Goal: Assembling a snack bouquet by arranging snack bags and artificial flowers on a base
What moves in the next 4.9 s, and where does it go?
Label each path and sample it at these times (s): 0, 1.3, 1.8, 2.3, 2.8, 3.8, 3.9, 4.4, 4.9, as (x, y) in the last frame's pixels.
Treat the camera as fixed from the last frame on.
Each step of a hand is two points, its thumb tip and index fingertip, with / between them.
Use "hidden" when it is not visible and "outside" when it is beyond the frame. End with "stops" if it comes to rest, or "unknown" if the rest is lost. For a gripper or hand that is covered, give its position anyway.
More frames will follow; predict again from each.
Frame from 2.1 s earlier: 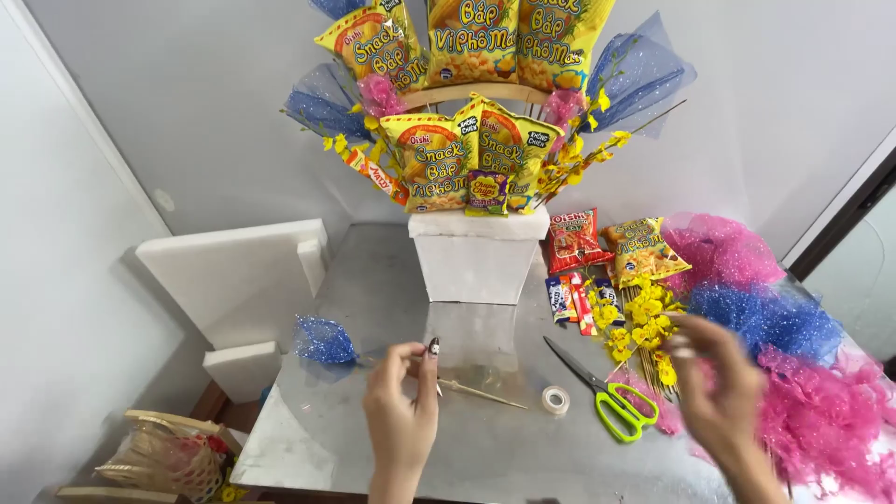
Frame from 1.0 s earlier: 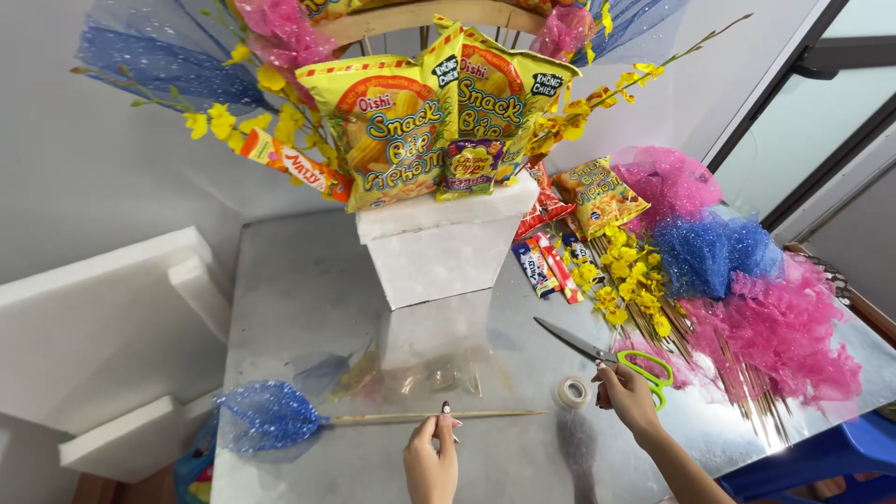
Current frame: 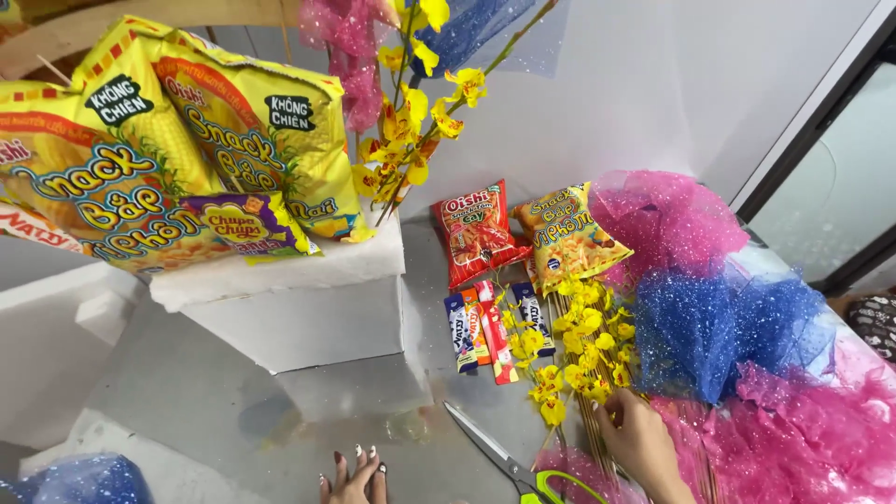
left hand: (379, 473)/(378, 453) (389, 435)/(390, 421) (222, 386)/(215, 360) (213, 315)/(172, 296) (225, 321)/(215, 293) (229, 335)/(209, 305) (230, 341)/(216, 308) (197, 435)/(220, 412) (224, 458)/(246, 474)
right hand: (598, 408)/(608, 418) (500, 409)/(508, 411) (458, 372)/(448, 351) (375, 319)/(406, 265) (359, 321)/(381, 263) (348, 341)/(394, 288) (352, 343)/(398, 297) (314, 420)/(317, 393) (352, 462)/(332, 440)

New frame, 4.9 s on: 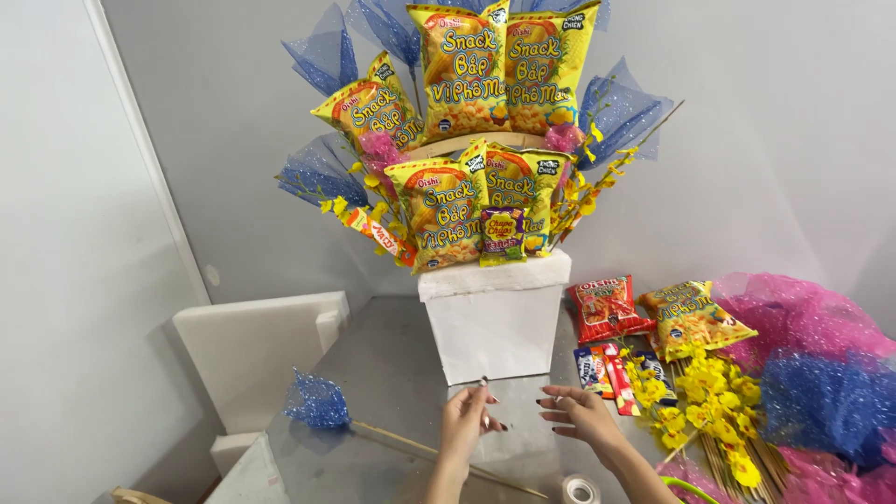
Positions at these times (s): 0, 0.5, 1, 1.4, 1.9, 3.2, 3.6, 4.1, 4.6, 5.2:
yellow artificial flower stem: hidden hidden hidden hidden (713, 386) (669, 332) (745, 251) (650, 236) (717, 108) (628, 31)
left hand: (483, 385)/(493, 403) (480, 390)/(490, 406) (490, 401)/(498, 408) (504, 384)/(518, 400) (513, 373)/(519, 378) (487, 355)/(501, 363) (487, 333)/(501, 343) (609, 335)/(614, 324) (561, 291)/(567, 289) (526, 289)/(532, 291)
right hand: (565, 399)/(543, 391) (591, 388)/(573, 383) (584, 400)/(574, 405) (613, 385)/(603, 394) (613, 385)/(603, 394) (674, 351)/(667, 358) (714, 275)/(707, 267) (640, 262)/(629, 266) (673, 141)/(669, 143) (612, 62)/(614, 58)

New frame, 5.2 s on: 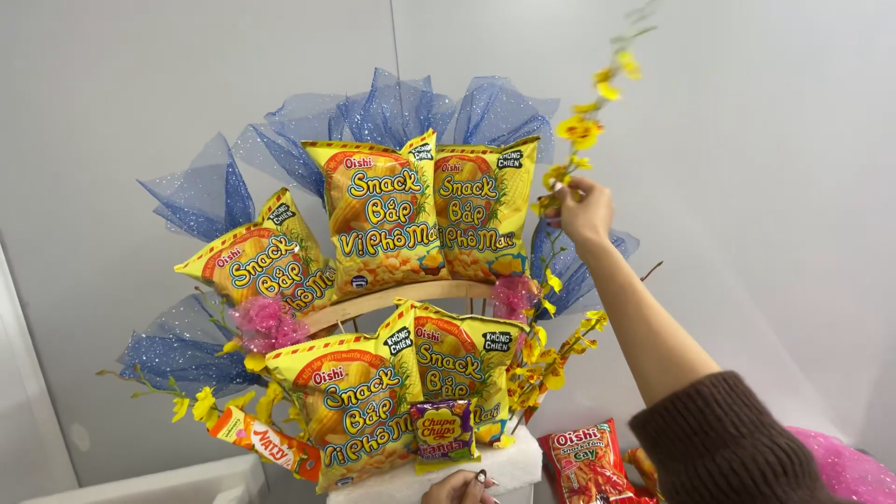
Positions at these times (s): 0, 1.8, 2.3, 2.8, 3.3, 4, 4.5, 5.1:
yellow artificial flower stem: (575, 157) (550, 206) (550, 203) (548, 198) (549, 199) (552, 200) (556, 202) (577, 197)
left hand: (483, 481)/(492, 484) (472, 471)/(481, 483) (466, 474)/(479, 484) (467, 475)/(481, 483) (466, 476)/(481, 485) (475, 475)/(485, 486) (470, 477)/(485, 487) (470, 492)/(484, 500)
right hand: (562, 190)/(564, 185) (531, 247)/(529, 244) (531, 239)/(528, 244) (532, 233)/(533, 236) (533, 237)/(534, 240) (531, 235)/(532, 240) (537, 238)/(536, 240) (562, 240)/(554, 228)

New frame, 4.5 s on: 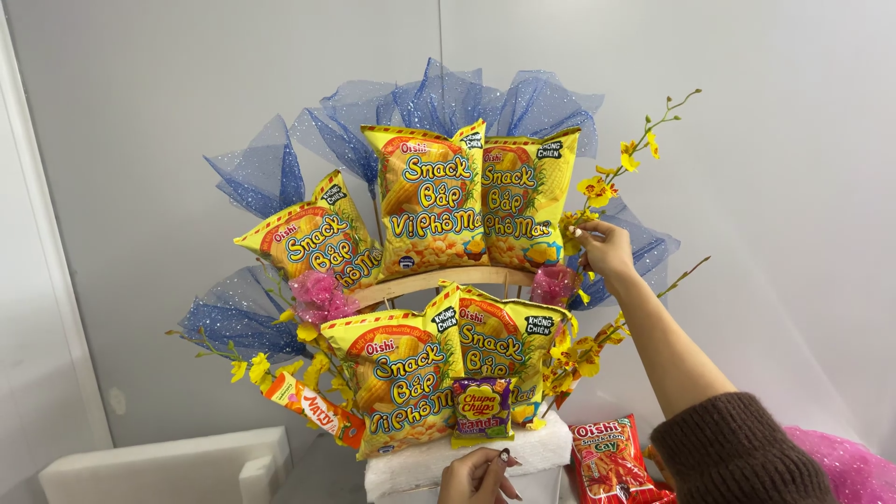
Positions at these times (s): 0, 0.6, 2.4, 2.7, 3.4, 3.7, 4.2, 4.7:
yellow artificial flower stem: (596, 195) (619, 190) (490, 237) (497, 241) (528, 211) (546, 215) (499, 248) (495, 242)
left hand: (505, 454)/(518, 465) (505, 469)/(518, 478) (453, 498)/outside (447, 499)/outside outside outside (446, 499)/outside (431, 494)/outside
right hand: (575, 230)/(573, 232) (602, 232)/(594, 221) (497, 291)/(500, 281) (499, 290)/(503, 292) (531, 253)/(541, 253) (528, 247)/(533, 251) (487, 284)/(502, 267) (475, 280)/(499, 280)

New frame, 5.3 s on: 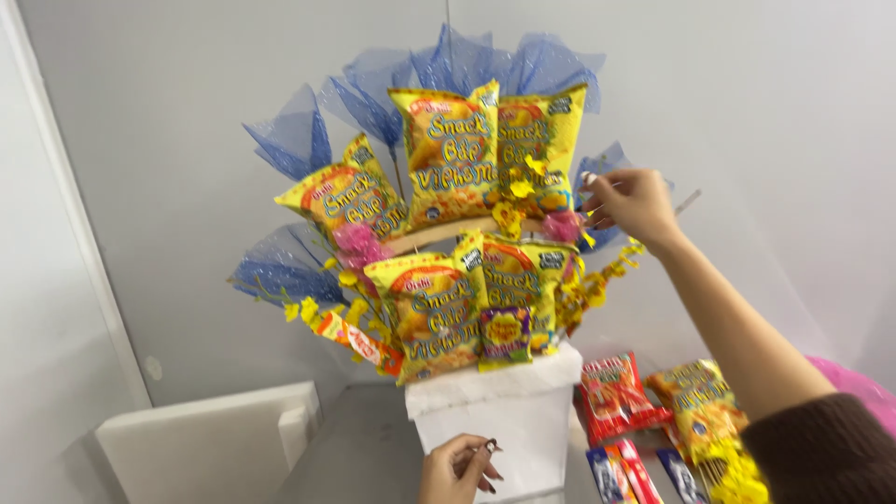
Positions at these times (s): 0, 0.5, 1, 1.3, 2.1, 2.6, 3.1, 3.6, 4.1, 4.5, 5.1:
yellow artificial flower stem: hidden outside outside (774, 476) outside (642, 500) (652, 492) (677, 500) (677, 469) (597, 412) (461, 123)
left hand: (488, 444)/(498, 449) outside outside outside outside outside outside outside (659, 500)/(659, 493) (612, 477)/(609, 462) (408, 369)/(416, 354)
right hand: (587, 183)/(583, 200) (756, 499)/(764, 496) outside (810, 477)/(809, 471) outside outside outside outside (771, 483)/(747, 473) (618, 434)/(609, 429) (483, 156)/(472, 147)

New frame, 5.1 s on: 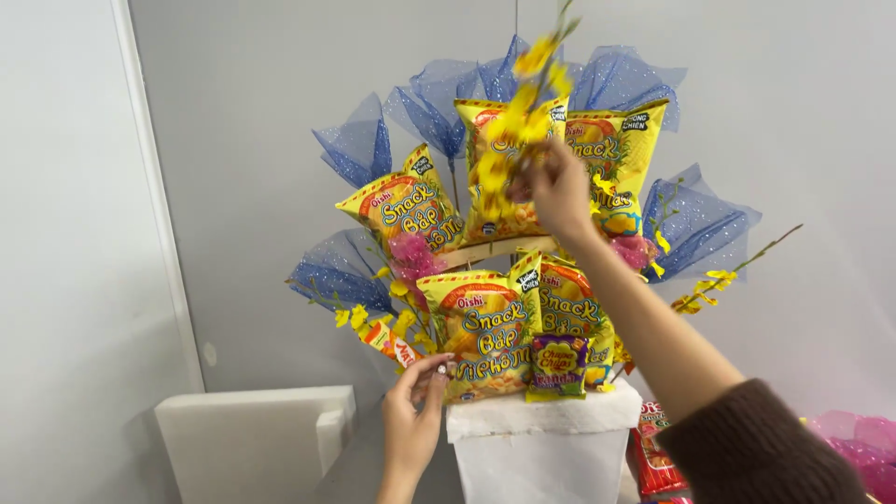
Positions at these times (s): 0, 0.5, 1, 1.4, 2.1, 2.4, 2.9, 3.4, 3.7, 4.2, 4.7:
yellow artificial flower stem: (515, 133) (466, 226) (461, 236) (465, 237) (464, 238) (461, 240) (464, 239) (457, 189) (418, 157) (772, 479) outside
left hand: (442, 373)/(451, 359) (427, 374)/(438, 364) (437, 203)/(401, 163) (455, 211)/(451, 201) (451, 231)/(452, 225) (446, 222)/(443, 213) (469, 238)/(458, 228) (433, 146)/(433, 142) (362, 94)/(360, 93) (749, 370)/(734, 357) outside/(781, 499)
right hand: (535, 167)/(524, 157) (483, 240)/(485, 244) (485, 264)/(485, 261) (479, 263)/(481, 260) (492, 234)/(488, 236) (521, 219)/(514, 222) (551, 248)/(546, 250) (641, 236)/(637, 246) (649, 244)/(635, 268) outside outside

